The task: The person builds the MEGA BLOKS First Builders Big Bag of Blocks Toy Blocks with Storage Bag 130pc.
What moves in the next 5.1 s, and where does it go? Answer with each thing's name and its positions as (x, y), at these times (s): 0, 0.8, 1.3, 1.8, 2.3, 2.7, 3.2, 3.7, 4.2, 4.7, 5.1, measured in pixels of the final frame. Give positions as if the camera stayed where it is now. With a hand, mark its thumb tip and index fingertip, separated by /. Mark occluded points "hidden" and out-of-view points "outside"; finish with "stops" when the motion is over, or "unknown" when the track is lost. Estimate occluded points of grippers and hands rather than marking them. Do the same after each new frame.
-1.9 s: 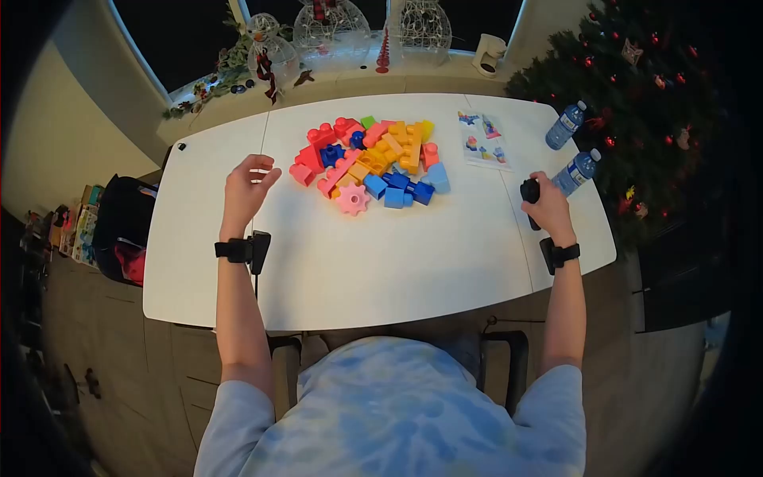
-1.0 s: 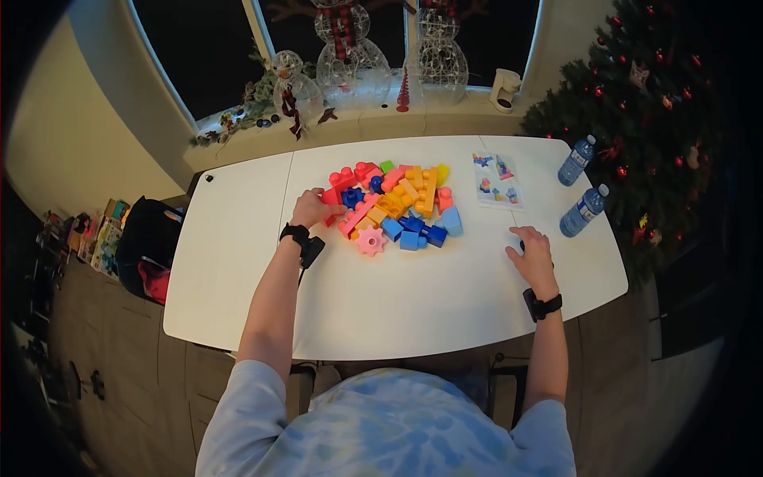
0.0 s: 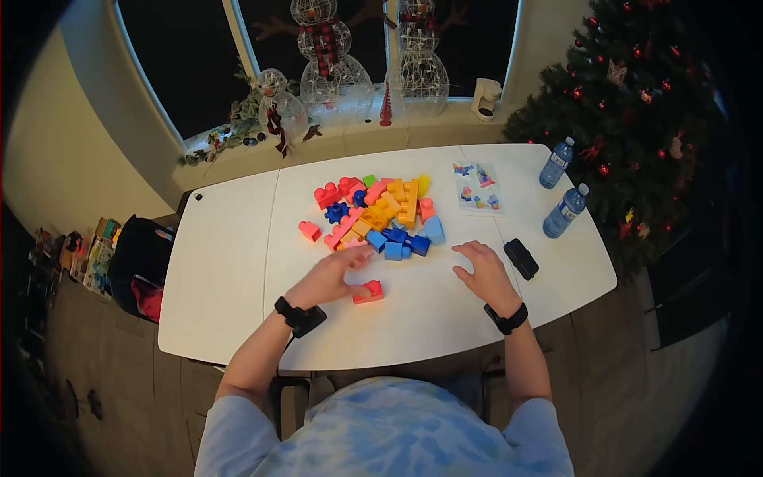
red two-stud block: (327, 196) (326, 179) (393, 234) (416, 280) (385, 291) stops
red sloped block: (351, 187) (351, 187) (351, 187) (351, 187) (351, 187) (351, 187) (351, 187) (337, 179) (406, 265) (412, 288) (407, 292)
left hand: (365, 289)/(370, 250) (333, 190)/(323, 178) (386, 260)/(383, 239) (371, 314)/(369, 280) (376, 302)/(374, 282) stops
right hand: (457, 267)/(456, 248) (440, 251)/(441, 231) (389, 234)/(378, 238) (413, 291)/(414, 271) (387, 299)/(385, 283) (386, 300)/(381, 274) (360, 176)/(352, 163) (338, 173)/(335, 172) (411, 267)/(407, 250) (406, 296)/(402, 280) (401, 300)/(397, 282)

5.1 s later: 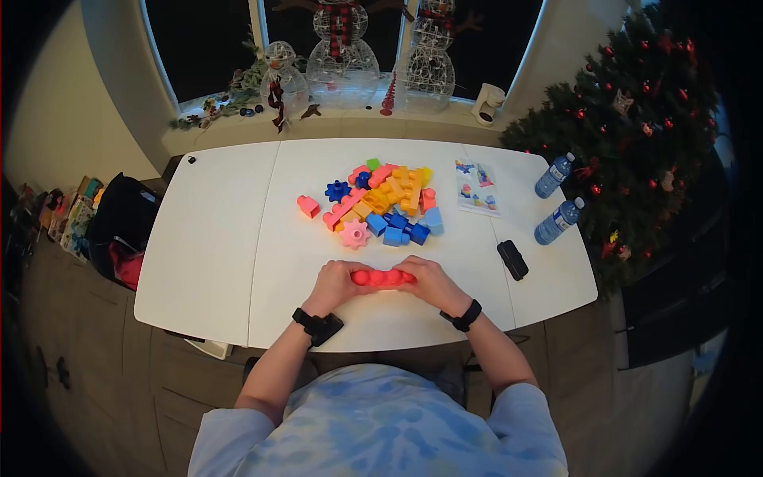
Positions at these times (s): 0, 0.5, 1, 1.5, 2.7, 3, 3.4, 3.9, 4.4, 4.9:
red sloped block: (360, 278) (354, 284) (354, 284) (354, 284) (350, 281) (350, 280) (350, 280) (347, 286) stops
red sloped block: (407, 278) (417, 280) (417, 280) (417, 280) (420, 279) (420, 277) (418, 277) (422, 289) stops
long pink four-stud block: (343, 207) (345, 206) (341, 206) (386, 261) (386, 277) (387, 278) (386, 278) (385, 286) stops
long orange four-stud block: (412, 193) (412, 193) (412, 193) (412, 193) (412, 193) (412, 193) (412, 193) (408, 191) (415, 214) (385, 276)
left hand: (376, 287)/(368, 269) (334, 221)/(322, 213) (336, 224)/(324, 207) (363, 271)/(367, 246) (365, 288)/(362, 269) (366, 289)/(362, 268) (366, 287)/(362, 268) (361, 295)/(361, 277) (360, 298)/(360, 273) (365, 295)/(360, 258)
right hand: (399, 286)/(396, 268) (420, 256)/(425, 230) (423, 259)/(423, 243) (408, 265)/(407, 236) (400, 282)/(399, 263) (400, 283)/(399, 264) (399, 284)/(398, 265) (397, 202)/(418, 182) (427, 228)/(422, 207) (409, 271)/(400, 263)

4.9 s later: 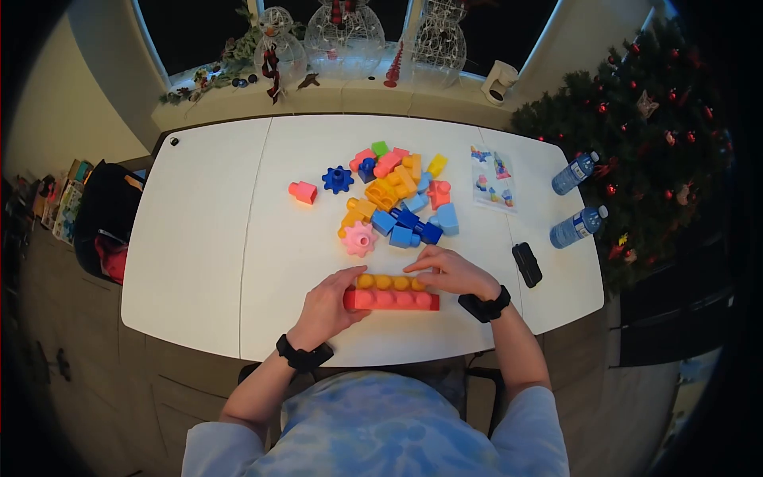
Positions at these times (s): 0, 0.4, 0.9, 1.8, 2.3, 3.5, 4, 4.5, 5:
small pink one-stud block: (303, 192) (303, 192) (303, 192) (367, 277) stops
small pink one-stud block: (385, 166) (385, 166) (385, 166) (385, 166) (385, 166) (381, 167) (391, 247) (384, 280) (383, 280)
left hand: (368, 308)/(364, 266) (367, 305)/(363, 270) (336, 264)/(330, 224) (361, 286)/(370, 259) (369, 310)/(371, 271) (370, 310)/(365, 273) stops
right hand: (418, 280)/(408, 268) (417, 311)/(410, 275) (419, 306)/(412, 276) unknown

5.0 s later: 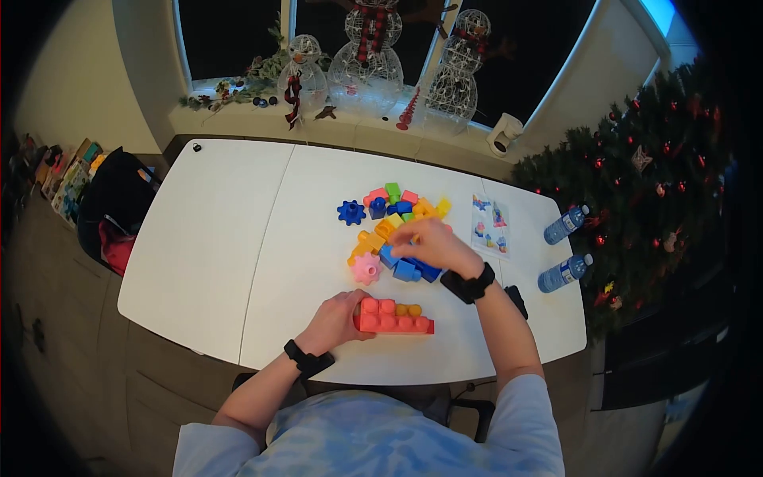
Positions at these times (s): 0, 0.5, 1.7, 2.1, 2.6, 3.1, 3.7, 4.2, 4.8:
small pink one-stud block: (376, 196) (376, 197) (405, 298) (404, 304) stops
small pink one-stud block: (410, 198) (410, 198) (410, 198) (410, 198) (410, 198) (404, 194) (423, 246) (420, 305) (420, 305)
right hand: (395, 249)/(395, 240) (385, 199)/(371, 192) (405, 304)/(407, 291) (404, 301)/(403, 298) (412, 218)/(413, 214) (402, 200)/(404, 188) (425, 257)/(419, 235) (423, 301)/(420, 289) (428, 284)/(419, 269)

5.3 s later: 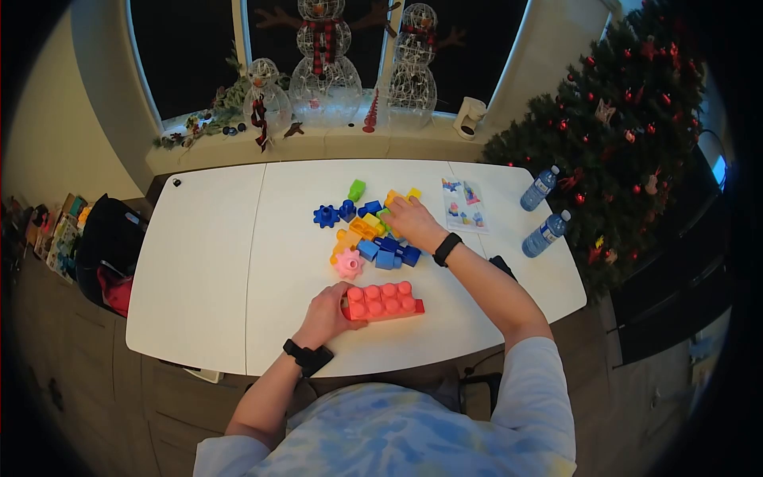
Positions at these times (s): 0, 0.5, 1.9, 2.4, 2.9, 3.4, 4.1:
long pink four-stud block: (383, 309) (364, 313) (383, 312) (384, 311) (383, 311) (379, 316) (376, 317)
orange two-stud block: (393, 222) (378, 294) stops
orange two-stud block: (395, 198) (395, 198) (395, 198) (393, 199) (393, 198) (394, 292) (392, 295)
right hand: (403, 227)/(386, 213) (377, 314)/(373, 277) (381, 294)/(369, 261) (400, 207)/(383, 195) (391, 211)/(388, 183) (393, 311)/(389, 275) (382, 315)/(381, 278)

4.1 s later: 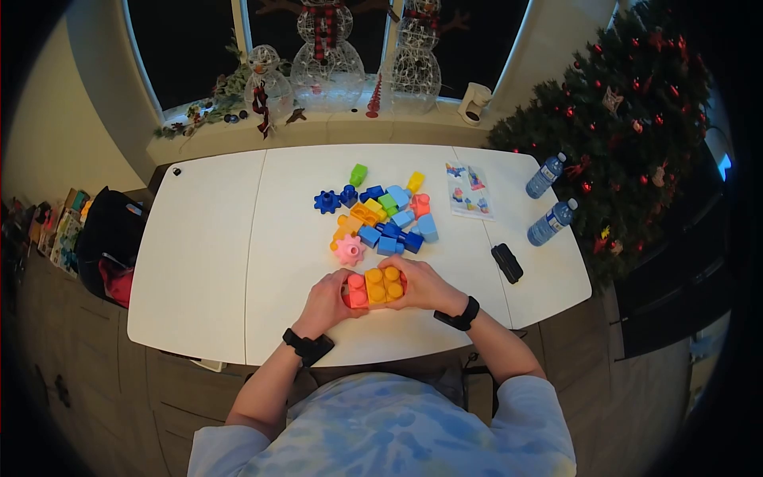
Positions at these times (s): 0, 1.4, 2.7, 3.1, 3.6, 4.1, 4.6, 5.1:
small orange one-stud block: (341, 235) (344, 248) (352, 275) stops
small orange one-stud block: (349, 223) (349, 223) (346, 223) (341, 229) (407, 247) (408, 268) stops
right hand: (382, 303)/(382, 265) (350, 260)/(342, 235) (345, 227)/(339, 213) (347, 229)/(340, 222) (415, 250)/(405, 231) (410, 273)/(402, 257) (403, 253)/(397, 238) (356, 222)/(352, 201)

